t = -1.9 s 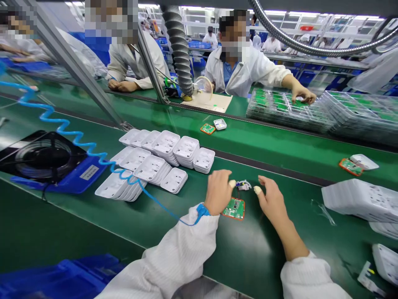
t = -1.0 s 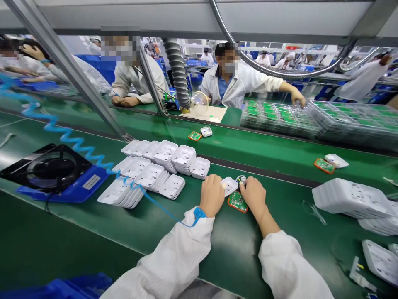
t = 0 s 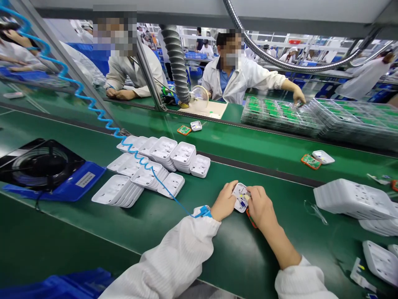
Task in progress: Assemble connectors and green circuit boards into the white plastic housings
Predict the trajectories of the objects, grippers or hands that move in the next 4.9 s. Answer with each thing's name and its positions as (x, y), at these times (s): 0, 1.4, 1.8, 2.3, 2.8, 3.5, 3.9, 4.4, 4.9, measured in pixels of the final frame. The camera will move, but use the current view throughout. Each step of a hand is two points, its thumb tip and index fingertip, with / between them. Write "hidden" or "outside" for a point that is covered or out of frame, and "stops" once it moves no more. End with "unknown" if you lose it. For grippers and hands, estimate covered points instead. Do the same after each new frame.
green circuit board in orange frame with wired connector: (251, 218) (261, 202) (260, 201) (260, 200) (260, 200) (252, 194) (249, 200) (248, 195) hidden
white plastic housing: (241, 198) (238, 200) (238, 200) (238, 200) (238, 201) (236, 198) (237, 201) (233, 200) (232, 203)
right hand: (253, 198)/(246, 190) (241, 201)/(238, 201) (242, 200)/(239, 201) (242, 199)/(240, 201) (241, 200)/(240, 202) (244, 204)/(242, 203) (242, 201)/(248, 196) (240, 202)/(241, 202) (238, 202)/(240, 191)

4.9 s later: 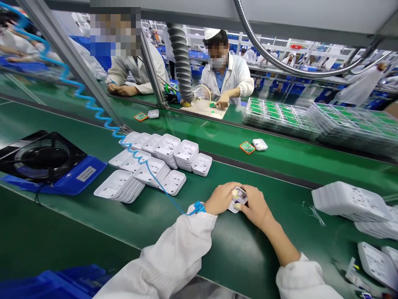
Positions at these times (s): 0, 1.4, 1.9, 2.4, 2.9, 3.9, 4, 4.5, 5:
white plastic housing: (237, 199) (267, 139) stops
green circuit board in orange frame with wired connector: hidden (329, 252) (248, 213) (252, 209) (238, 219) (237, 220) (236, 220) (236, 219) (228, 202)
left hand: (234, 191)/(243, 186) (239, 193)/(242, 186) (227, 182)/(229, 173) (255, 226)/(258, 220) (241, 197)/(235, 196) (241, 201)/(243, 198) (241, 201)/(243, 198) (237, 198)/(241, 198) (216, 168)/(213, 164)
right hand: (239, 201)/(241, 190) (305, 268)/(308, 250) (249, 188)/(243, 183) (259, 182)/(257, 182) (261, 193)/(259, 191) (254, 200)/(248, 200) (254, 200)/(248, 200) (247, 198)/(243, 200) (242, 185)/(247, 186)

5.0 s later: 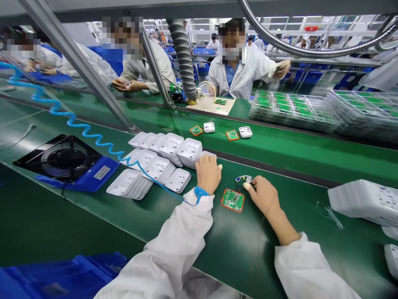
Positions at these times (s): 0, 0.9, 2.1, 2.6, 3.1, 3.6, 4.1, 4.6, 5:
green circuit board in orange frame with wired connector: (233, 200) (250, 219) hidden (268, 198) (265, 201) (262, 193) (265, 190) (267, 187) (237, 130)
white plastic housing: (208, 157) (243, 185) (244, 195) (244, 196) (243, 196) (243, 194) (245, 199) (252, 168) (262, 126)
left hand: (219, 166)/(217, 162) (232, 185)/(234, 183) (238, 184)/(241, 185) (241, 187)/(245, 186) (240, 188)/(244, 186) (239, 187)/(242, 182) (241, 190)/(248, 185) (234, 181)/(236, 173) (240, 191)/(245, 185)
right hand: (247, 183)/(253, 184) (253, 196)/(250, 192) (246, 199)/(244, 197) (249, 196)/(246, 197) (247, 198)/(244, 200) (249, 201)/(249, 200) (248, 202)/(245, 193) (258, 170)/(260, 167) (258, 173)/(258, 168)

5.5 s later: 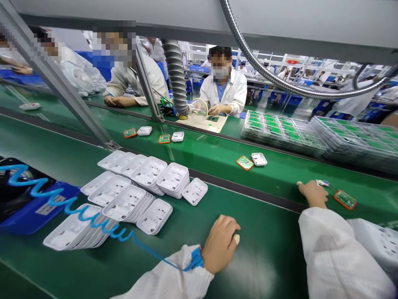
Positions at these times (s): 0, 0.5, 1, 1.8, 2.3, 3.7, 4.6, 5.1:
green circuit board in orange frame with wired connector: (345, 199) (302, 184) (239, 275) outside (247, 289) (249, 279) (255, 291) outside
white plastic housing: (195, 191) (195, 191) (195, 191) (195, 191) (195, 191) (216, 208) (240, 245) (242, 257)
left hand: (234, 237)/(241, 233) (233, 235)/(241, 231) (224, 222)/(229, 214) (266, 276)/(269, 275) (247, 254)/(250, 250) (224, 221)/(224, 219) (231, 240)/(240, 226) (238, 243)/(243, 237)
right hand: (299, 182)/(311, 186) (278, 184)/(279, 181) (267, 225)/(269, 217) (267, 234)/(263, 232) (262, 251)/(255, 251) (251, 235)/(252, 235) (254, 243)/(246, 236) (249, 243)/(247, 240)

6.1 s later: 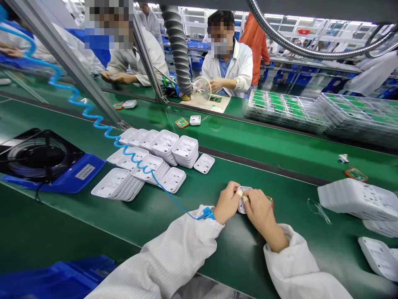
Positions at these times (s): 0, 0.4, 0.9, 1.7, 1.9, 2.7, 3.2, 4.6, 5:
green circuit board in orange frame with wired connector: (269, 204) (269, 206) (262, 193) (264, 221) (252, 197) (218, 127) stops
white plastic housing: (244, 199) (244, 200) (244, 196) (241, 195) (239, 181) (232, 124) stops
green circuit board in orange frame with wired connector: (356, 174) (356, 174) (356, 174) (356, 174) (356, 174) (356, 174) hidden (249, 216) (247, 211)
left hand: (239, 192)/(242, 189) (239, 193)/(241, 190) (235, 188)/(239, 184) (232, 182)/(235, 178) (220, 175)/(220, 168) (233, 189)/(239, 179) (236, 191)/(244, 182) (243, 192)/(236, 189) (241, 194)/(244, 193)
right hand: (247, 198)/(245, 201) (246, 199)/(244, 204) (247, 201)/(247, 202) (245, 194)/(244, 186) unknown

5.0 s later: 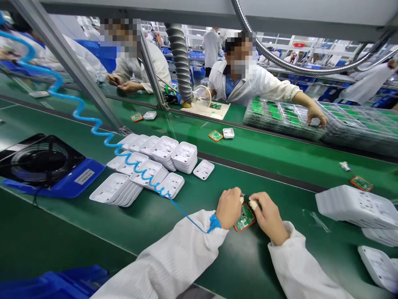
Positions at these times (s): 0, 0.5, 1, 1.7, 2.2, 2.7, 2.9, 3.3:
green circuit board in orange frame with wired connector: (244, 218) (242, 219) (241, 220) (240, 222) (237, 208) (247, 222) (245, 231) (250, 228)
white plastic housing: (203, 169) (203, 169) (203, 169) (203, 169) (205, 167) (224, 192) (228, 196) (240, 203)
left hand: (239, 200)/(242, 199) (242, 204)/(244, 200) (239, 206)/(241, 204) (236, 200)/(240, 203) (213, 178)/(213, 174) (217, 184)/(217, 185) (222, 190)/(224, 189) (235, 202)/(240, 190)
right hand: (254, 203)/(251, 201) (255, 204)/(251, 203) (252, 206)/(249, 206) (246, 205)/(243, 209) (248, 190)/(252, 190) (248, 199)/(246, 195) (243, 205)/(239, 202) (250, 202)/(243, 196)

